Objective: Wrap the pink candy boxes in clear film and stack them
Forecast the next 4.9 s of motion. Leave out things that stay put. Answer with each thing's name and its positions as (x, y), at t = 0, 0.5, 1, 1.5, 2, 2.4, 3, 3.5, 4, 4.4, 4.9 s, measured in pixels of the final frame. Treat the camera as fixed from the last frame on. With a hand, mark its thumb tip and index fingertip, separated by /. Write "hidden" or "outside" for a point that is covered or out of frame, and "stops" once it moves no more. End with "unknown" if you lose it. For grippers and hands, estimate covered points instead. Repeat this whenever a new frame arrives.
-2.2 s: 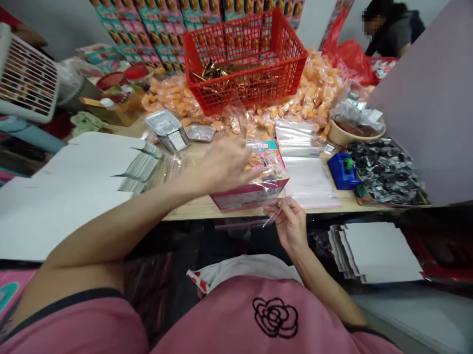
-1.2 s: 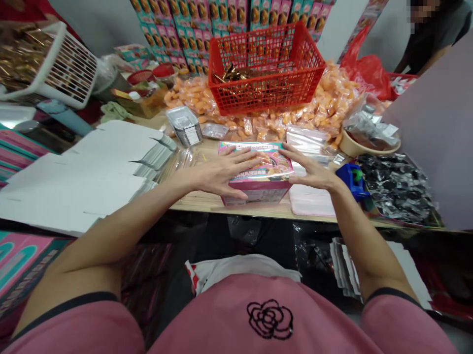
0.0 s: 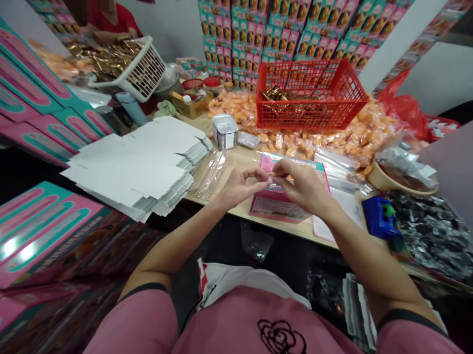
clear film bag: (273, 187) (270, 181) (270, 182) (289, 197) (296, 197) (298, 197) (298, 196) (300, 195) (302, 200) (324, 225) (387, 155)
left hand: (270, 185)/(267, 184) (266, 177)/(266, 176) (264, 175)/(263, 178) (262, 196)/(262, 198) (263, 194)/(259, 197) (263, 193)/(262, 195) (263, 189)/(258, 191) (267, 183)/(259, 188) (293, 158)/(294, 157) (332, 171)/(339, 176) (346, 117)/(352, 117)
right hand: (274, 178)/(272, 178) (278, 175)/(280, 177) (279, 180)/(276, 173) (313, 206)/(318, 192) (329, 207)/(328, 209) (333, 209)/(331, 210) (334, 203)/(339, 199) (333, 200)/(341, 196) (339, 208)/(340, 209) (408, 205)/(409, 202) (428, 138)/outside

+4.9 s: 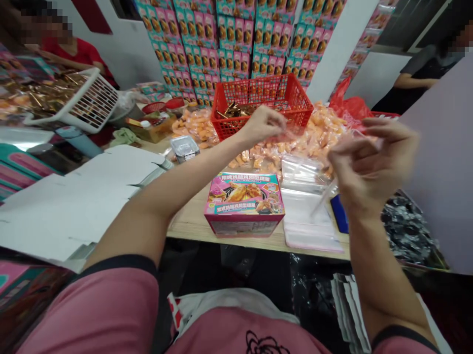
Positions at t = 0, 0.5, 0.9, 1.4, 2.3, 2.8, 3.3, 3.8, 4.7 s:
clear film bag: (314, 167) (222, 218) (227, 221) (218, 220) (232, 229) (214, 229) (242, 228) (248, 234) (246, 240)
thin adhesive backing strip: hidden hidden hidden hidden hidden hidden (315, 268) (281, 286) hidden
left hand: (280, 134)/(286, 133) (206, 203)/(220, 192) (220, 219)/(222, 222) (220, 218)/(229, 219) (218, 224)/(219, 233) (216, 227)/(213, 235) (214, 229)/(218, 234) (217, 230)/(222, 232) (205, 236)/(211, 237)
right hand: (332, 153)/(356, 137) (232, 226)/(218, 223) (238, 211)/(239, 215) (222, 217)/(215, 214) (252, 241)/(242, 242) (205, 220)/(207, 224) (377, 265)/(382, 272) (303, 267)/(272, 258) (320, 307)/(329, 323)

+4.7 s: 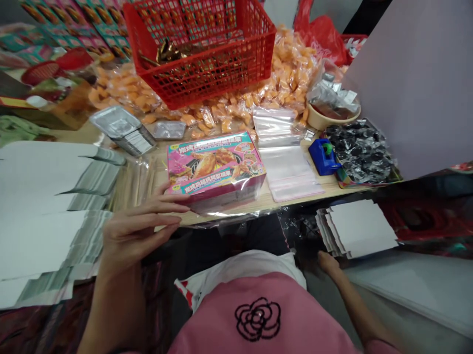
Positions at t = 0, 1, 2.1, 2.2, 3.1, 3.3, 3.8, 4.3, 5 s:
clear film bag: (229, 212) (210, 211) (218, 191) (216, 188) (217, 179) (216, 178) (218, 180) (219, 181) (215, 178)
left hand: (179, 225)/(183, 224) (122, 228)/(125, 218) (169, 218)/(166, 223) (160, 214)/(156, 218) (171, 204)/(171, 206) (172, 203)/(171, 205) (171, 202)/(171, 206) (171, 204)/(173, 207) (173, 201)/(171, 203)
right hand: (311, 240)/(319, 248) (271, 210)/(280, 217) (272, 183)/(271, 189) (274, 177)/(274, 184) (267, 175)/(266, 180) (267, 175)/(266, 180) (266, 176)/(265, 181) (265, 178)/(266, 183) (266, 175)/(264, 179)

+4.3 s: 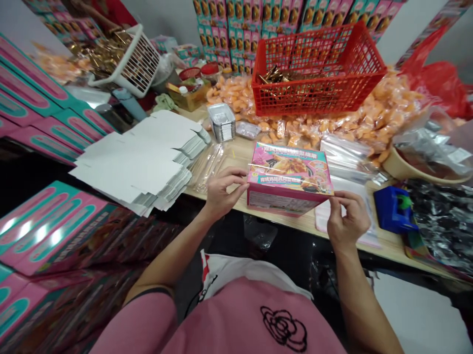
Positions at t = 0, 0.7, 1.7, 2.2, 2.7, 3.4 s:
clear film bag: (289, 182) (287, 178) (290, 173) stops
left hand: (248, 183)/(247, 186) (248, 182)/(245, 182) (261, 199)/(242, 164) (283, 188)/(240, 156) (255, 184)/(244, 157) (271, 175)/(265, 150)
right hand: (331, 198)/(330, 203) (335, 195)/(330, 198) (319, 201)/(343, 185) (289, 188)/(352, 175) (324, 193)/(342, 180) (311, 178)/(326, 152)

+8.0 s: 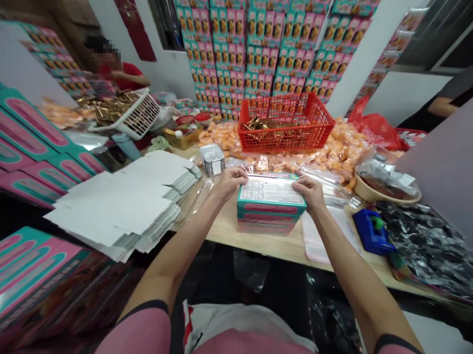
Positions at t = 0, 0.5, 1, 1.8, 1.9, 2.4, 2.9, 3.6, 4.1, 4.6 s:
stack of pink and teal candy boxes: (270, 202) (269, 205) (267, 205) (269, 198) (269, 199) (273, 178) (266, 215) (265, 216) (266, 221) (266, 221)
clear film bag: (270, 192) (270, 192) (268, 194) (269, 191) (269, 192) (274, 173) (266, 224) (265, 227) (265, 236) (261, 286)
left hand: (248, 184)/(247, 181) (253, 174)/(251, 174) (253, 174)/(253, 173) (250, 172)/(247, 174) (250, 173)/(247, 174) (252, 156)/(250, 157) (240, 236)/(243, 235) (242, 235)/(243, 233) (237, 247)/(238, 249) (235, 312)/(232, 317)
right hand: (291, 186)/(295, 188) (291, 179)/(294, 178) (291, 176)/(295, 178) (291, 177)/(297, 179) (292, 176)/(299, 179) (299, 161)/(303, 163) (295, 242)/(296, 244) (295, 242)/(296, 244) (296, 257)/(296, 258) (293, 317)/(289, 317)

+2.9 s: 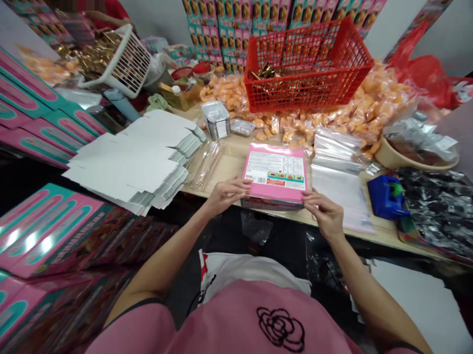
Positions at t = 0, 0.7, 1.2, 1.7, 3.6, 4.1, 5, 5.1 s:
clear film bag: (275, 183) (273, 187) (273, 195) (268, 238) (273, 236) (272, 232) (271, 194) (272, 191)
left hand: (247, 194)/(250, 194) (249, 193)/(250, 192) (245, 204)/(246, 206) (244, 256)/(242, 259) (239, 252)/(243, 258) (242, 247)/(236, 247) (243, 194)/(242, 197) (244, 192)/(242, 196)
right hand: (305, 201)/(306, 203) (304, 201)/(305, 203) (304, 215)/(304, 216) (296, 262)/(292, 262) unknown

